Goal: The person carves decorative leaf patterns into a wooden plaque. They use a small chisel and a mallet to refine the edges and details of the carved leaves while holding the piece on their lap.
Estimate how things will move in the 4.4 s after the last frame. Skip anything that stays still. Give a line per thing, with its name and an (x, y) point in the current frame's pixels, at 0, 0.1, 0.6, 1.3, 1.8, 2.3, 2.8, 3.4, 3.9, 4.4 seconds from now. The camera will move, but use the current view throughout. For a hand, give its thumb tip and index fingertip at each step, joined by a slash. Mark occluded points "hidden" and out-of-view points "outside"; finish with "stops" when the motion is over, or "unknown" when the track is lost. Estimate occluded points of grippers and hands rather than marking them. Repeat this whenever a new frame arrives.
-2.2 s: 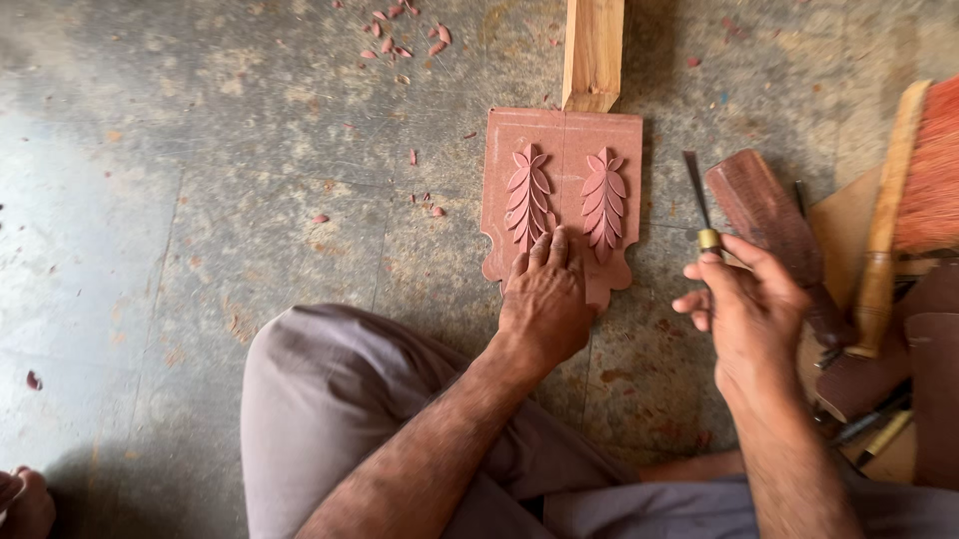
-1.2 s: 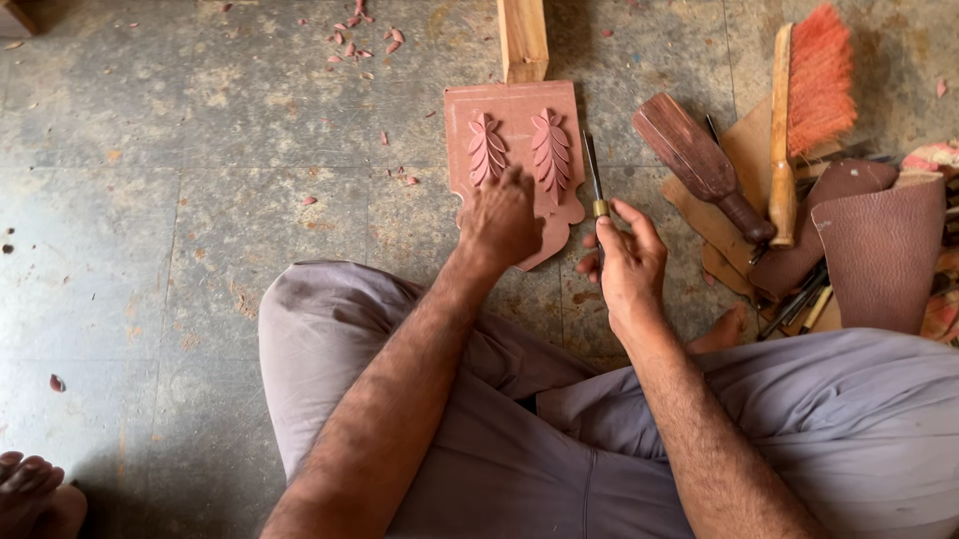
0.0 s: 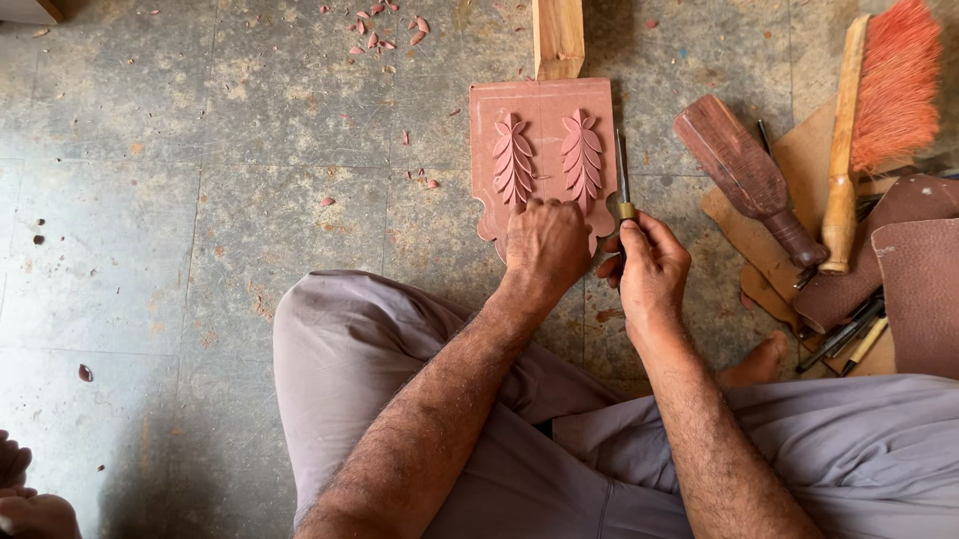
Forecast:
small chisel with dark wooden handle: (626, 211) (623, 214) (626, 223) (556, 259) (551, 260) (553, 254) (542, 247) (551, 259) (550, 256) (549, 250)
left hand: (589, 242)/(565, 227) (589, 232)/(558, 173) (590, 286)/(573, 289) (565, 222)/(563, 230) (569, 216)/(559, 231) (568, 212)/(559, 230) (563, 204)/(555, 217) (567, 220)/(557, 232) (567, 216)/(558, 229) (566, 211)/(556, 227)
right hand: (626, 227)/(618, 214) (624, 228)/(617, 217) (625, 237)/(619, 225) (549, 260)/(569, 226) (546, 260)/(571, 225) (548, 249)/(563, 219) (542, 247)/(563, 220) (548, 262)/(571, 226) (546, 257)/(565, 226) (548, 253)/(560, 224)

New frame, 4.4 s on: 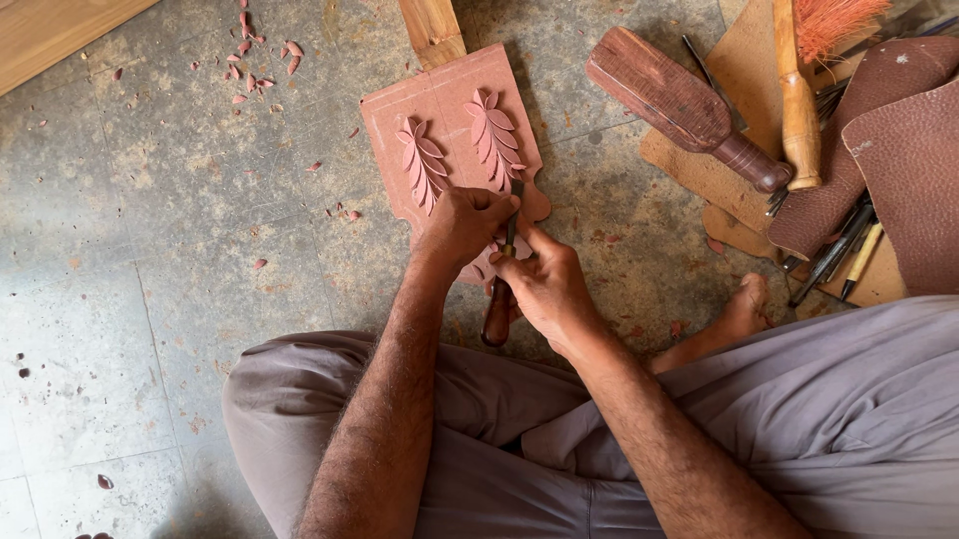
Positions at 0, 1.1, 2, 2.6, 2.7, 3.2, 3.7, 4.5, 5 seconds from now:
small chisel with dark wooden handle: (506, 252) (501, 243) (502, 235) (496, 233) (495, 232) (486, 229) (493, 217) (475, 232) (474, 231)
left hand: (513, 201)/(510, 219) (508, 190)/(505, 213) (507, 184)/(508, 199) (508, 183)/(505, 200) (506, 183)/(505, 196) (501, 178)/(497, 191) (491, 169)/(502, 184) (488, 177)/(490, 186) (490, 178)/(489, 186)
right hand: (500, 262)/(510, 219) (495, 253)/(507, 209) (489, 240)/(488, 213) (487, 239)/(490, 214) (485, 238)/(487, 213) (479, 232)/(475, 218) (483, 226)/(493, 190) (467, 238)/(498, 195) (466, 232)/(492, 194)

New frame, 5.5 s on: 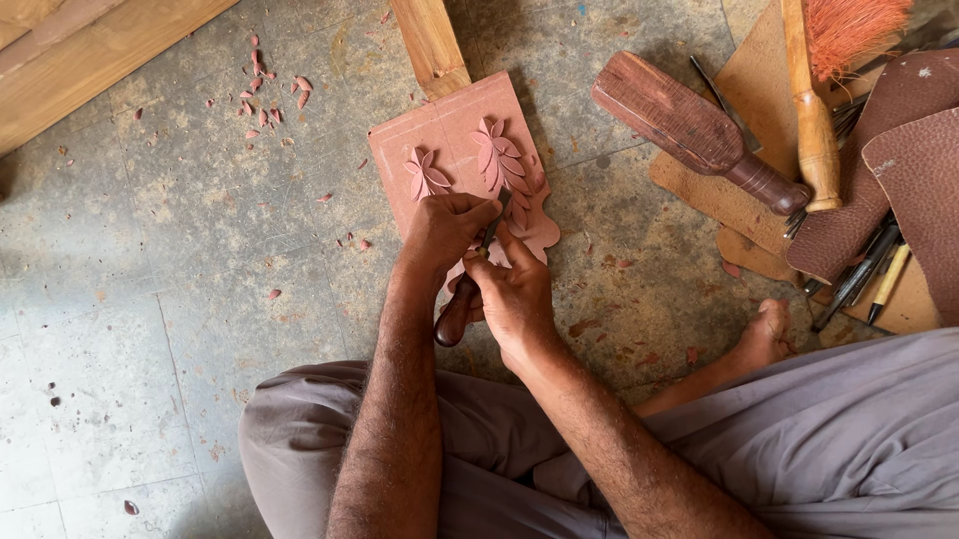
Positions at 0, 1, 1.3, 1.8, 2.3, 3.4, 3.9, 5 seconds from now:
small chisel with dark wooden handle: (478, 255) (482, 246) (481, 246) (484, 245) (484, 244) (486, 235) (482, 235) (472, 219)
left hand: (496, 206)/(497, 217) (498, 199)/(499, 207) (498, 199)/(499, 208) (501, 201)/(500, 213) (499, 202)/(499, 211) (500, 191)/(499, 202) (499, 191)/(498, 204) (498, 180)/(497, 198)
right hand: (472, 258)/(492, 218) (474, 250)/(500, 209) (475, 248)/(497, 206) (474, 249)/(493, 208) (476, 244)/(495, 209) (478, 233)/(490, 200) (475, 232)/(483, 200) (469, 210)/(466, 207)

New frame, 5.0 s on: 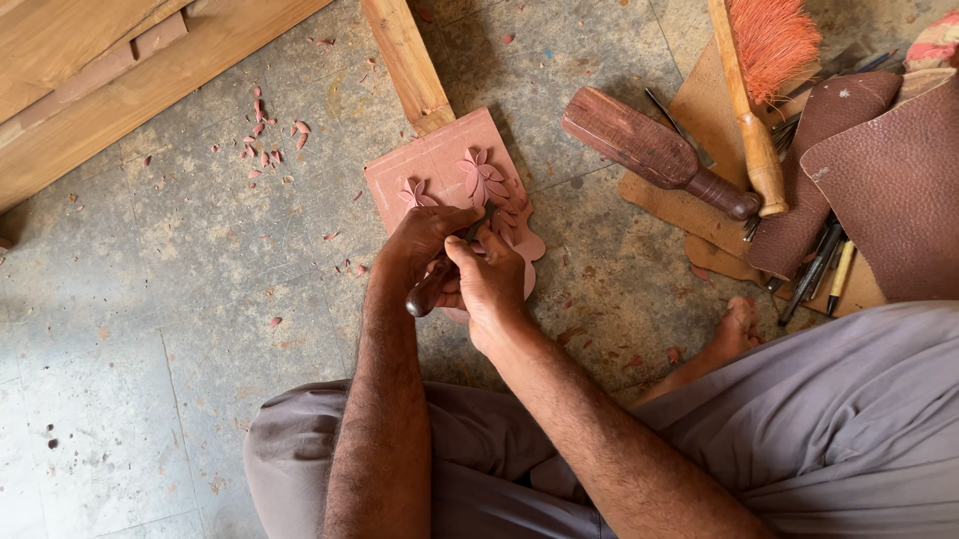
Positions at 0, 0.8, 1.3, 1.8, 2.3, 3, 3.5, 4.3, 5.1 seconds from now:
small chisel with dark wooden handle: (454, 249) (454, 247) (454, 243) (444, 229) (509, 286) (499, 291) (497, 287) (477, 272) (490, 292)
left hand: (477, 212)/(478, 229) (474, 213)/(476, 215) (472, 217)/(475, 211) (468, 220)/(471, 205) (484, 211)/(474, 175) (504, 239)/(499, 247) (498, 239)/(496, 246) (492, 231)/(491, 240) (496, 253)/(498, 256)
right hand: (451, 240)/(448, 237) (449, 237)/(446, 237) (449, 233)/(446, 237) (439, 215)/(437, 222) (497, 292)/(514, 254) (485, 297)/(512, 253) (486, 291)/(499, 256) (458, 274)/(487, 240) (479, 300)/(513, 263)

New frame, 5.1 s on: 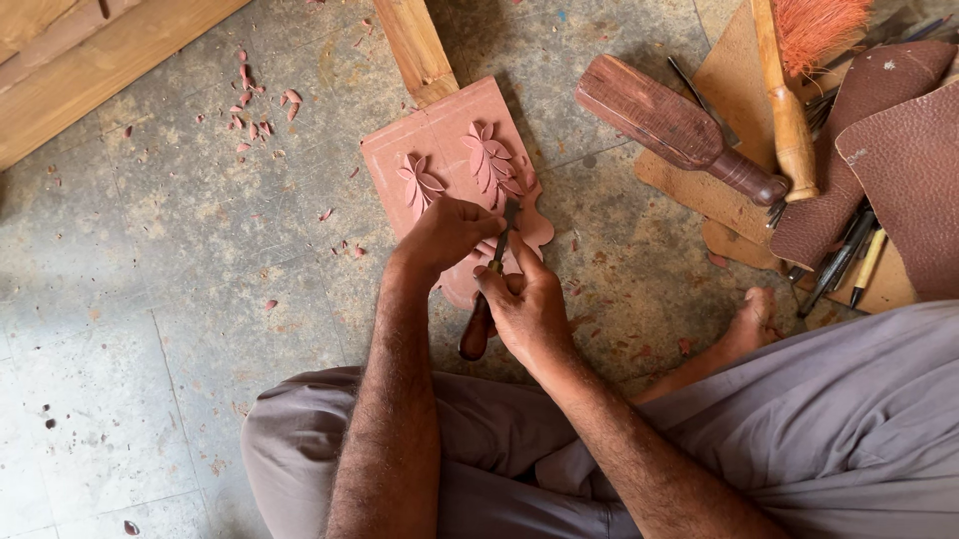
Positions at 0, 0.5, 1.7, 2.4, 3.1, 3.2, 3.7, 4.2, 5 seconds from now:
small chisel with dark wooden handle: (493, 268) (497, 258) (492, 256) (483, 270) (508, 255) (513, 267) (498, 274) (499, 268) (493, 265)
left hand: (499, 226)/(501, 229) (497, 221)/(498, 227) (498, 219)/(496, 231) (494, 222)/(495, 233) (490, 209)/(504, 192) (472, 202)/(459, 159) (507, 227)/(510, 241) (507, 225)/(508, 240) (503, 221)/(507, 232)
right hand: (481, 277)/(517, 237) (483, 262)/(504, 226) (476, 257)/(486, 230) (465, 275)/(499, 230) (492, 260)/(515, 217) (496, 273)/(517, 229) (482, 284)/(507, 234) (481, 274)/(492, 241) (476, 274)/(490, 236)

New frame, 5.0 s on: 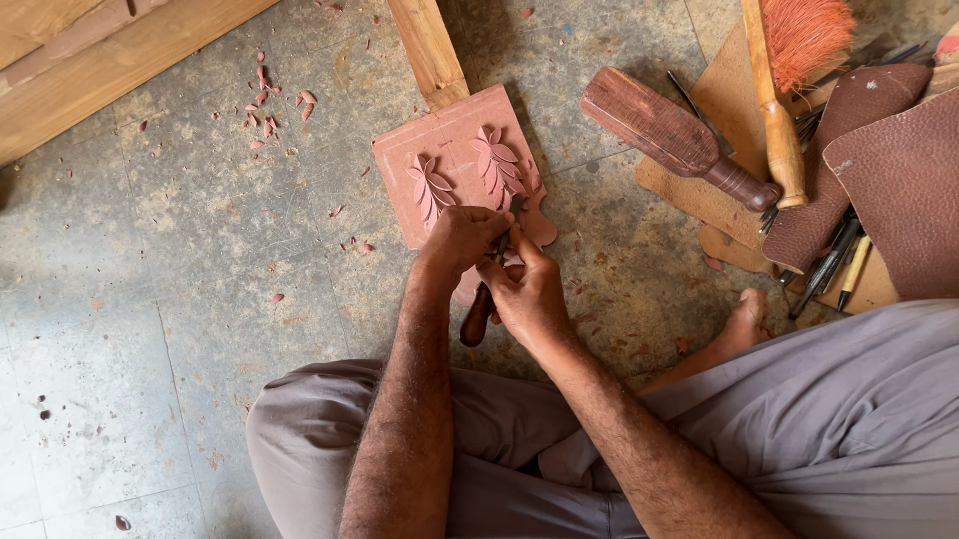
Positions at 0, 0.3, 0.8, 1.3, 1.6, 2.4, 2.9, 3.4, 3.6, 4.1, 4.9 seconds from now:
small chisel with dark wooden handle: (498, 259) (499, 261) (524, 262) (511, 269) (507, 269) (513, 268) (504, 269) (498, 260) (512, 253) (528, 279) (512, 272)
left hand: (508, 217)/(512, 228) (507, 221)/(505, 238) (478, 172)/(473, 193) (520, 229)/(516, 250) (517, 227)/(514, 249) (517, 233)/(514, 247) (511, 233)/(508, 247) (506, 225)/(504, 239) (495, 210)/(507, 210) (519, 237)/(519, 257) (516, 227)/(516, 250)
right hand: (482, 267)/(496, 231) (483, 267)/(501, 229) (517, 266)/(548, 234) (499, 275)/(515, 237) (493, 274)/(512, 235) (500, 269)/(499, 245) (493, 275)/(503, 242) (484, 268)/(506, 226) (508, 260)/(533, 220) (517, 286)/(519, 250) (500, 281)/(520, 235)

